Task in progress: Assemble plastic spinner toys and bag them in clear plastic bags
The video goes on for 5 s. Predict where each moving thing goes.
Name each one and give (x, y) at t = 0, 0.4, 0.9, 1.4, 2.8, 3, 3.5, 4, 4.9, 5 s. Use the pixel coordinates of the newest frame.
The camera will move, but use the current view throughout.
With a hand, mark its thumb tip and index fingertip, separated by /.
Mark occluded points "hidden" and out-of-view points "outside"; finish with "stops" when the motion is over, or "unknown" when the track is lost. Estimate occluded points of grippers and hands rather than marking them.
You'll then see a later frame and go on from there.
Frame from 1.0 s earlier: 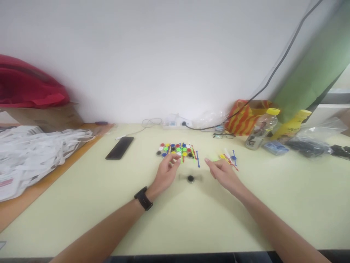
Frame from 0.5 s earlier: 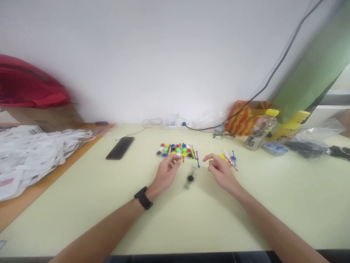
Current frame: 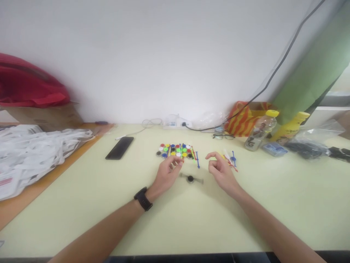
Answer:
left hand: (181, 163)/(183, 163) (190, 174)/(194, 171) (191, 179)/(195, 180) (189, 178)/(189, 184) (187, 177)/(188, 181) (190, 178)/(194, 178) stops
right hand: (210, 169)/(207, 162) (204, 174)/(202, 164) (199, 181)/(193, 170) (195, 183)/(187, 174) (200, 180)/(194, 164) (200, 178)/(199, 157) (199, 180)/(197, 160) (198, 181)/(195, 160) (197, 178)/(195, 159) (198, 176)/(197, 157)

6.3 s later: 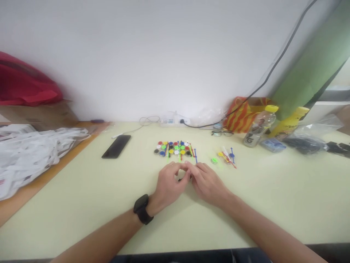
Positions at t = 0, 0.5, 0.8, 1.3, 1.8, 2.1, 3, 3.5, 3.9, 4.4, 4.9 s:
black spinner toy: (189, 177) (189, 177) (188, 177) (189, 176) (191, 183) (190, 184) (188, 186) (187, 187) stops
red spinner toy: (227, 159) (227, 159) (227, 159) (227, 159) (227, 159) (227, 159) (217, 167) (202, 177) (205, 181) stops
blue spinner toy: (231, 155) (231, 155) (231, 155) (231, 155) (231, 155) (231, 155) (231, 155) (195, 180) (200, 183) stops
white spinner toy: (225, 153) (225, 153) (225, 153) (217, 159) (210, 164) (196, 182) (193, 183) stops
yellow spinner toy: (220, 154) (220, 154) (220, 154) (217, 162) (215, 168) (202, 181) (200, 185) (202, 189) stops
green spinner toy: (214, 161) (214, 161) (214, 161) (214, 161) (209, 170) (196, 187) (197, 191) (196, 188) (196, 191) stops
clear plastic bag: (208, 116) (208, 116) (208, 116) (208, 116) (208, 116) (208, 116) (208, 116) (208, 116) (208, 116) (204, 117) (198, 118)
left hand: (187, 171)/(188, 173) (187, 168)/(191, 169) (189, 167)/(193, 170) (188, 170)/(186, 174) (193, 188)/(195, 186) (198, 201)/(198, 169) (198, 200)/(202, 181) (199, 197)/(200, 166) (194, 182)/(195, 162) (190, 176)/(193, 165) (182, 159)/(180, 149)
right hand: (195, 176)/(185, 163) (195, 176)/(181, 164) (194, 176)/(181, 164) (218, 154)/(218, 147) (214, 174)/(211, 171) (202, 192)/(196, 186) (211, 160)/(209, 156) (195, 177)/(193, 177) (210, 143)/(207, 139) (214, 128)/(208, 120) (207, 140)/(208, 136)

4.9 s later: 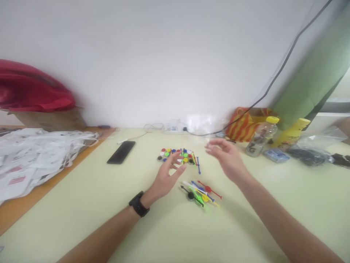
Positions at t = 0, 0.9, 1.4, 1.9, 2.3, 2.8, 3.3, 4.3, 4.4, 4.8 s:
clear plastic bag: (201, 128) (185, 152) (184, 163) (200, 168) (193, 162) (197, 158) (192, 169) (193, 169) (190, 164) (190, 164)
left hand: (185, 166)/(184, 156) (183, 165)/(184, 164) (184, 167)/(188, 165) (193, 183)/(192, 182) (177, 157)/(178, 159) (181, 161)/(181, 160) (192, 186)/(184, 150) (188, 182)/(186, 153) stops
right hand: (209, 147)/(211, 144) (203, 172)/(204, 163) (204, 168)/(201, 162) (215, 156)/(215, 161) (209, 164)/(212, 172) (212, 157)/(213, 166) (203, 169)/(205, 179) (209, 164)/(208, 163) (211, 170)/(213, 175) (222, 190)/(222, 192)

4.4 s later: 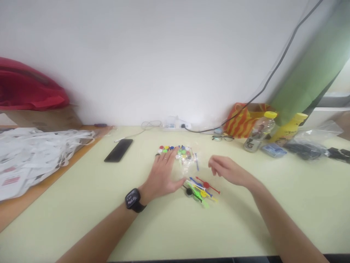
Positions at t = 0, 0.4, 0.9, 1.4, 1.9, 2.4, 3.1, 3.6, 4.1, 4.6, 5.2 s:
red spinner toy: (206, 185) (206, 181) (206, 180) (208, 179) (217, 160) (211, 162) (180, 173) (176, 175) (177, 175) (177, 172) (176, 169)
blue spinner toy: (201, 186) (201, 186) (201, 186) (201, 186) (201, 186) (201, 186) (201, 186) (201, 186) (201, 186) (200, 187) (206, 182)
clear plastic bag: (187, 161) (187, 161) (187, 162) (187, 163) (190, 175) (191, 176) (190, 170) (189, 171) (189, 172) (188, 163) (186, 168)
left hand: (185, 177)/(181, 149) (186, 178)/(182, 151) (187, 180)/(182, 152) (187, 181)/(181, 152) (191, 193)/(190, 159) (193, 196)/(193, 162) (191, 187)/(190, 159) (188, 181)/(188, 162) (187, 196)/(190, 162) (185, 185)/(188, 159) (183, 189)/(185, 157)
right hand: (209, 166)/(211, 171) (220, 185)/(220, 188) (217, 187)/(220, 188) (216, 178)/(218, 182) (225, 156)/(225, 161) (218, 157)/(215, 161) (211, 157)/(214, 160) (207, 168)/(206, 170) (204, 172)/(203, 172) (210, 198)/(215, 195) (213, 180)/(214, 185)

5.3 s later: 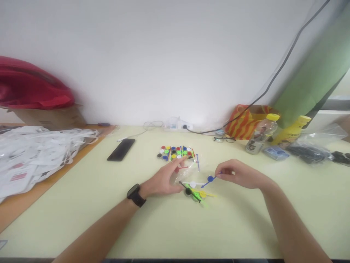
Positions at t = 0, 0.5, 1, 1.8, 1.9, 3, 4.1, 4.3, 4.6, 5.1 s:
red spinner toy: (177, 169) (178, 170) (179, 171) (179, 172) (179, 170) (173, 169) (178, 169) (178, 169) (178, 168) (168, 171)
blue spinner toy: (211, 179) (209, 155) (190, 160) (183, 166) (178, 168) (173, 161) (179, 165) (179, 166) (179, 166) (167, 169)
white spinner toy: (193, 184) (193, 184) (193, 184) (193, 184) (193, 184) (196, 181) (192, 138) (191, 139) (187, 149) (177, 160)
clear plastic bag: (188, 169) (189, 169) (188, 168) (183, 167) (180, 170) (180, 157) (185, 161) (185, 162) (183, 160) (171, 155)
left hand: (184, 189)/(187, 157) (183, 191)/(189, 158) (183, 192)/(189, 157) (173, 160)/(191, 162) (176, 165)/(189, 171) (184, 163)/(187, 158) (190, 174)/(193, 163) (191, 174)/(193, 161) (189, 172)/(191, 160) (176, 156)/(177, 151)
right hand: (218, 176)/(218, 180) (219, 151)/(215, 151) (200, 151)/(202, 153) (199, 151)/(203, 156) (196, 149)/(199, 153) (212, 181)/(212, 185) (194, 127)/(193, 127) (193, 131)/(192, 131) (194, 132)/(194, 135) (204, 184)/(206, 179)

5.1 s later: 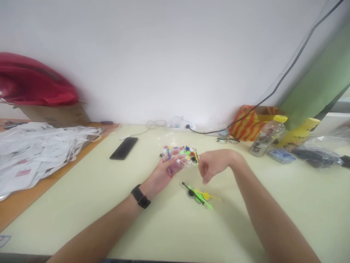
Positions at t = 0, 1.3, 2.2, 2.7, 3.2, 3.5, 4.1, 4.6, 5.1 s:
blue spinner toy: (170, 169) (179, 168) (178, 169) (178, 171) (176, 169) (177, 169) (179, 170) (180, 170) (173, 162)
white spinner toy: (179, 161) (188, 173) (188, 177) hidden hidden hidden hidden hidden (182, 162)
yellow spinner toy: (206, 197) (189, 155) (192, 166) (190, 162) (191, 154) (189, 155) (188, 162) (188, 163) (181, 156)
clear plastic bag: (174, 155) (184, 163) (185, 165) (183, 163) (183, 160) (183, 161) (184, 163) (184, 162) (177, 154)
left hand: (178, 156)/(179, 151) (193, 174)/(190, 165) (193, 174)/(192, 163) (190, 173)/(188, 161) (187, 170)/(184, 159) (189, 171)/(184, 158) (191, 175)/(188, 160) (192, 175)/(189, 165) (185, 166)/(179, 155)
right hand: (207, 186)/(209, 181) (190, 142)/(195, 147) (198, 163)/(197, 160) (193, 153)/(198, 159) (201, 145)/(200, 151) (200, 150)/(202, 158) (193, 157)/(190, 156) (197, 166)/(200, 165) unknown

